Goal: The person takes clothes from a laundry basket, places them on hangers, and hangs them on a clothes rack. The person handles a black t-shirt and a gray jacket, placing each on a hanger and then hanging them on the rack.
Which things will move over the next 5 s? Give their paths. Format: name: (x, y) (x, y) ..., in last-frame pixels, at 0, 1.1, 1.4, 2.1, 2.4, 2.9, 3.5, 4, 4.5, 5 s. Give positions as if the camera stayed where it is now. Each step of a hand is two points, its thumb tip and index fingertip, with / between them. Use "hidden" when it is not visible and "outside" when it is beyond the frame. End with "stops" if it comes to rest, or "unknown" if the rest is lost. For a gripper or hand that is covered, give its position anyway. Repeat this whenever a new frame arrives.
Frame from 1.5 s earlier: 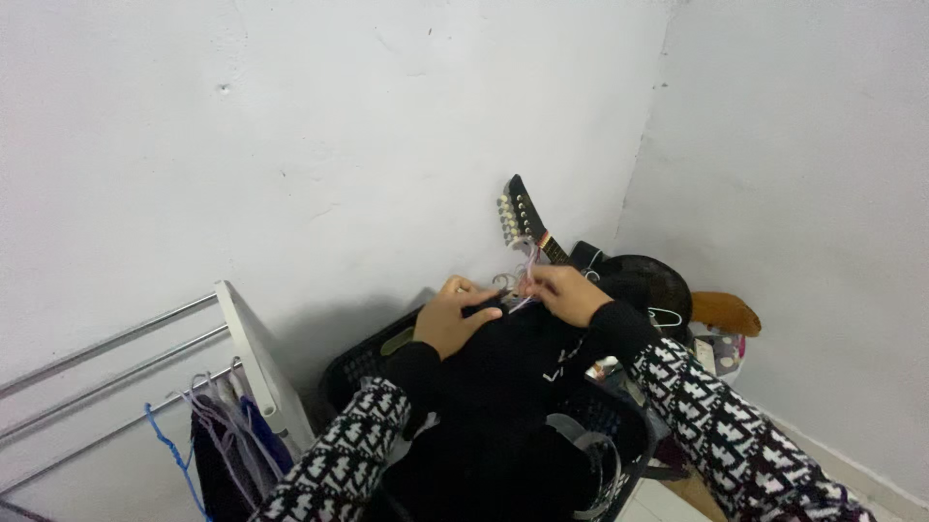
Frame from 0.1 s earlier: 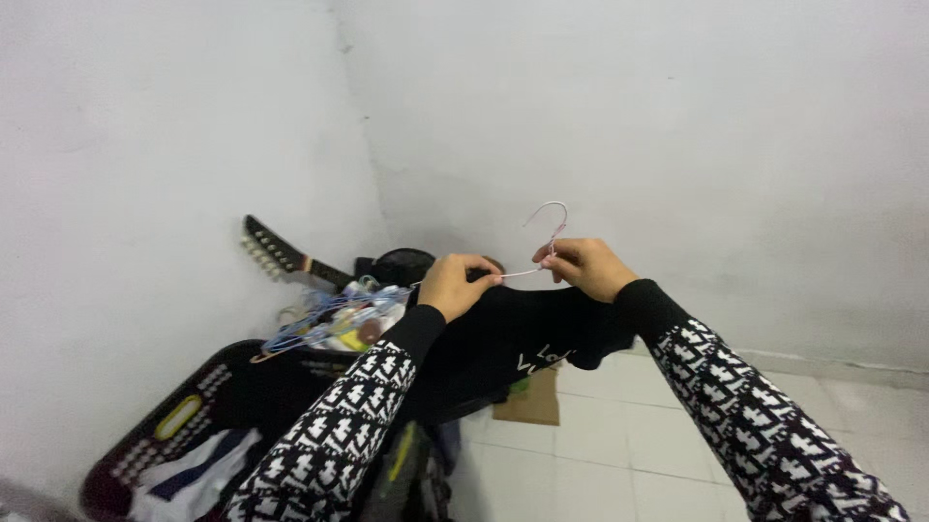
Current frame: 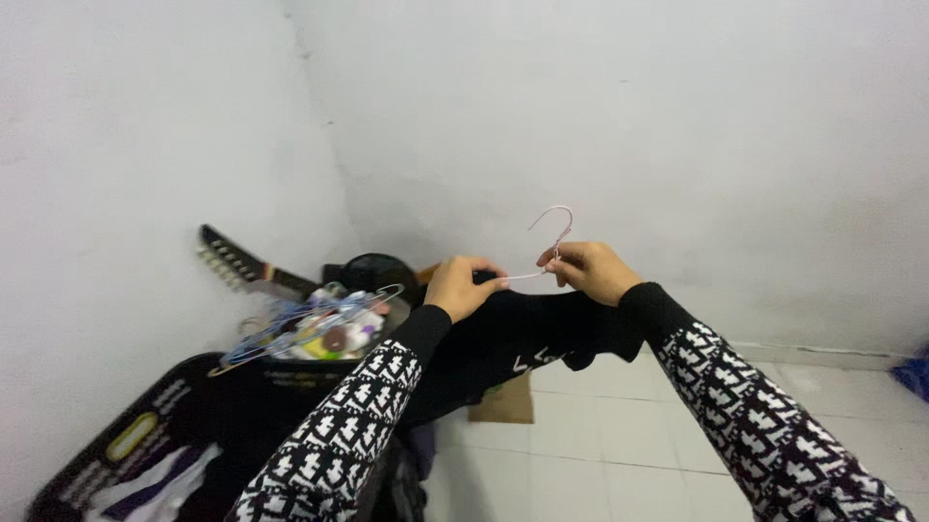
black t-shirt with white lettering: (501, 345) (603, 416) (589, 423) (569, 404) (578, 402) (608, 404) (609, 399) (594, 427) (555, 452) (479, 491)
pink wire hanger: (552, 270) (636, 323) (616, 318) (581, 311) (603, 316) (648, 296) (636, 292) (614, 316) (531, 364) (479, 389)
left hand: (506, 285)/(500, 276) (583, 334)/(585, 324) (562, 329)/(562, 320) (531, 323)/(532, 315) (544, 329)/(543, 316) (487, 326)/(484, 315) (550, 305)/(553, 297) (526, 336)/(530, 327) (493, 409)/(490, 401) (440, 441)/(442, 432)
right hand: (551, 266)/(543, 265) (631, 318)/(630, 322) (622, 337)/(621, 322) (651, 369)/(652, 324) (612, 315)/(606, 313) (651, 294)/(647, 293) (643, 290)/(639, 291) (645, 325)/(641, 324) (562, 361)/(555, 360) (511, 382)/(504, 381)

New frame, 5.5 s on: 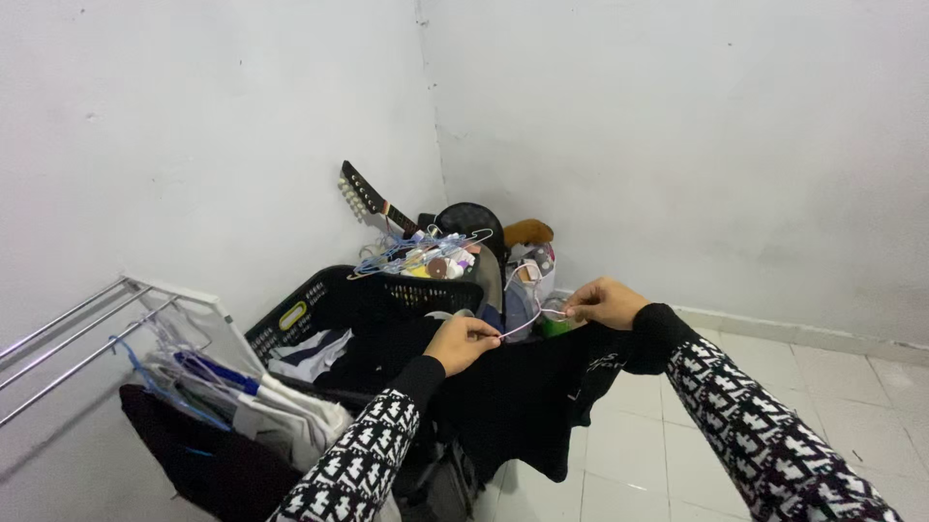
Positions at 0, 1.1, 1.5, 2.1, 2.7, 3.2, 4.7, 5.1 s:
black t-shirt with white lettering: (515, 399) (413, 474) (366, 512) (292, 508) (245, 470) (251, 457) (252, 449) (206, 464)
pink wire hanger: (540, 312) (366, 395) (265, 441) (162, 428) (138, 383) (168, 370) (167, 367) (151, 385)
left hand: (498, 344)/(497, 338) (337, 448)/(330, 444) (228, 491)/(199, 481) (151, 444)/(136, 428) (125, 399)/(109, 378) (158, 384)/(141, 365) (188, 369)/(150, 358) (203, 380)/(129, 386)
right hand: (567, 314)/(565, 315) (399, 386)/(397, 388) (311, 428)/(303, 430) (197, 441)/(181, 440) (164, 402)/(152, 398) (191, 391)/(182, 387) (194, 379)/(205, 369) (244, 374)/(253, 358)

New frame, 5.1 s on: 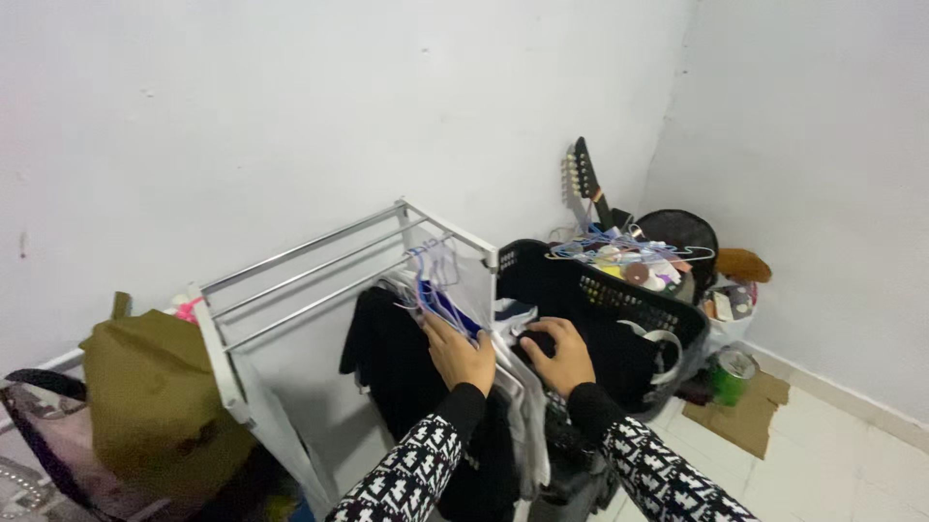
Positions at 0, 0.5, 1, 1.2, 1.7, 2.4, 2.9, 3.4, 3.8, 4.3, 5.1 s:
plain black garment: (602, 348) (602, 348) (602, 348) (602, 348) (610, 357) (599, 347) (604, 343) (632, 350) (629, 334) (657, 339) (657, 339)
gray and navy jacket: (511, 312) (511, 312) (511, 312) (511, 312) (511, 312) (511, 312) (543, 324) (567, 341) (589, 303) (609, 304) (750, 377)
left hand: (481, 331)/(423, 310) (626, 403)/(611, 374) (625, 379)/(621, 373) (606, 355)/(600, 349) (582, 357)/(550, 323) (582, 278)/(572, 279) (520, 318)/(503, 296) (523, 309)/(518, 314) (581, 268)/(574, 267) (627, 269)/(620, 253) (753, 400)/(793, 359)
right hand: (525, 343)/(533, 329) (682, 393)/(682, 380) (683, 367)/(684, 358) (655, 341)/(655, 332) (619, 337)/(621, 321) (628, 316)/(626, 307) (601, 321)/(599, 286) (630, 315)/(631, 316) (608, 297)/(611, 272) (627, 303)/(619, 287) (812, 401)/(800, 383)

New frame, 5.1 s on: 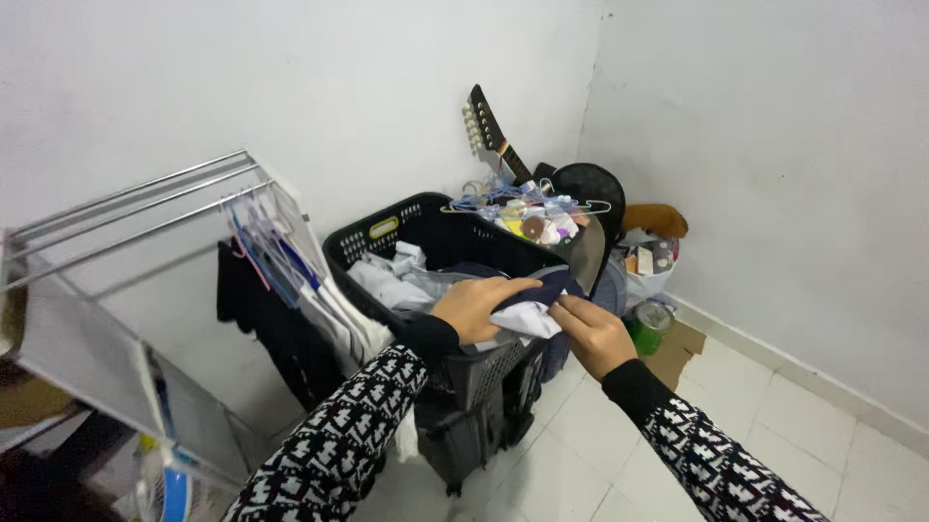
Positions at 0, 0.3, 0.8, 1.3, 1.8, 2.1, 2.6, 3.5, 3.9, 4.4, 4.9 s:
gray and navy jacket: (493, 302) (489, 343) (479, 334) (459, 329) (463, 356) (458, 358) (445, 353) (495, 369) (492, 363) (480, 365) (467, 360)
left hand: (503, 324)/(535, 284) (507, 437)/(544, 382) (461, 333)/(480, 302) (428, 335)/(444, 334) (460, 320)/(444, 315) (484, 336)/(468, 313) (491, 377)/(497, 371) (483, 354)/(471, 333) (497, 373)/(495, 371) (502, 372)/(492, 367) (450, 336)/(448, 336)
right hand: (569, 326)/(552, 309) (566, 404)/(554, 392) (519, 321)/(524, 300) (508, 318)/(499, 304) (509, 344)/(498, 326) (488, 391)/(476, 373) (504, 310)/(521, 306) (575, 394)/(559, 381) (531, 329)/(540, 330) (512, 340)/(516, 329) (494, 344)/(526, 321)

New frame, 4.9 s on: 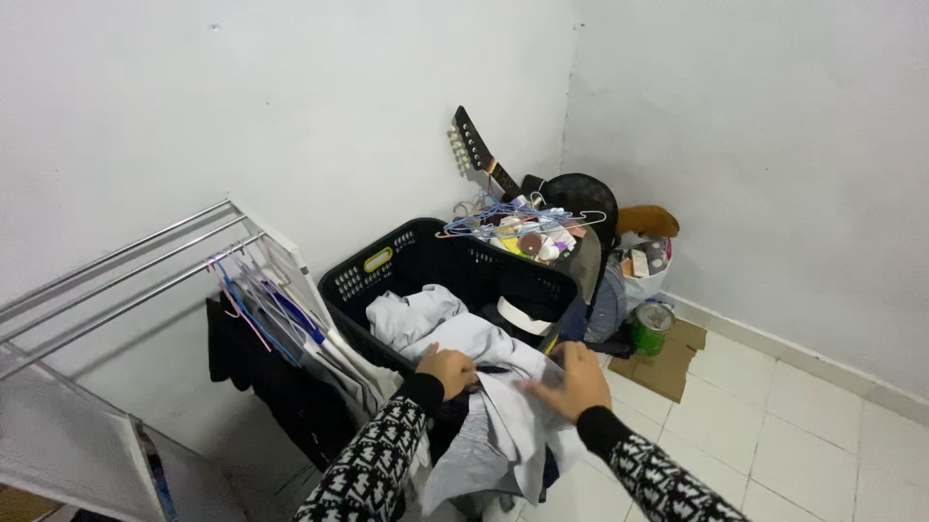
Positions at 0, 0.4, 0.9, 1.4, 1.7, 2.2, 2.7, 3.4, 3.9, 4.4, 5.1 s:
gray and navy jacket: (493, 399) (503, 390) (549, 405) (661, 410) (816, 439) outside outside outside (892, 502) (869, 513) (681, 342)
left hand: (475, 375)/(472, 375) (507, 326)/(500, 327) (525, 399)/(521, 380) (659, 292)/(647, 291) (834, 278)/(819, 274) outside outside outside/(927, 354) (830, 327)/(805, 319) (841, 359)/(831, 362) (690, 259)/(688, 264)
right hand: (526, 386)/(557, 357) (537, 400)/(549, 390) (645, 347)/(642, 347) (832, 366)/(832, 357) outside outside outside outside outside outside (724, 238)/(713, 235)

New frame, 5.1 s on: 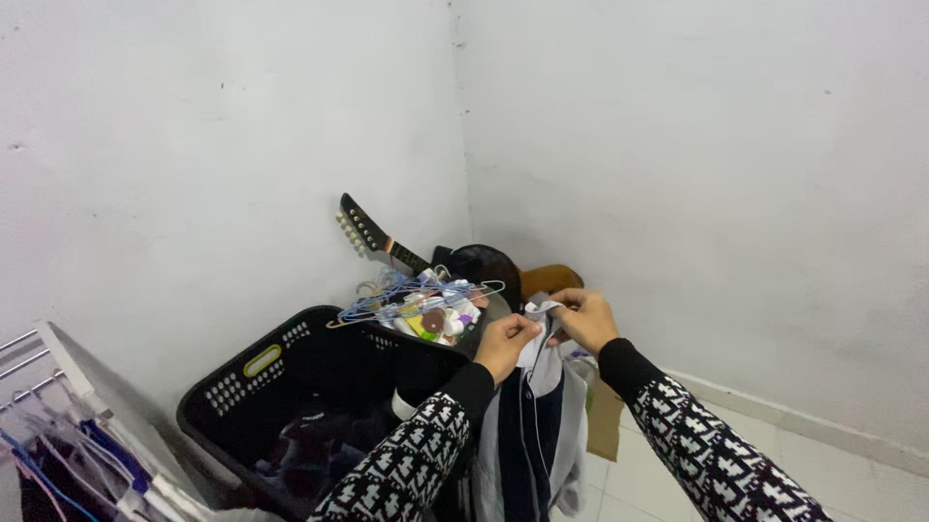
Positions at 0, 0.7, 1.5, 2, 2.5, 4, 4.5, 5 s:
gray and navy jacket: (537, 413) (501, 322) (492, 321) (490, 324) (484, 326) (478, 330) (482, 331) (487, 329)
pale mint wire hanger: (462, 291) (462, 291) (462, 291) (462, 284) (470, 275) (484, 267) (513, 252) (515, 245)
left hand: (537, 329)/(538, 333) (470, 274)/(468, 276) (457, 276)/(442, 275) (456, 284)/(450, 275) (451, 289)/(450, 272) (441, 293)/(452, 277) (438, 297)/(448, 278) (447, 288)/(452, 281)
right hand: (554, 309)/(548, 307) (490, 271)/(494, 275) (499, 276)/(497, 263) (497, 282)/(491, 269) (511, 268)/(503, 257) (525, 265)/(517, 248) (558, 255)/(553, 248) (559, 259)/(557, 248)

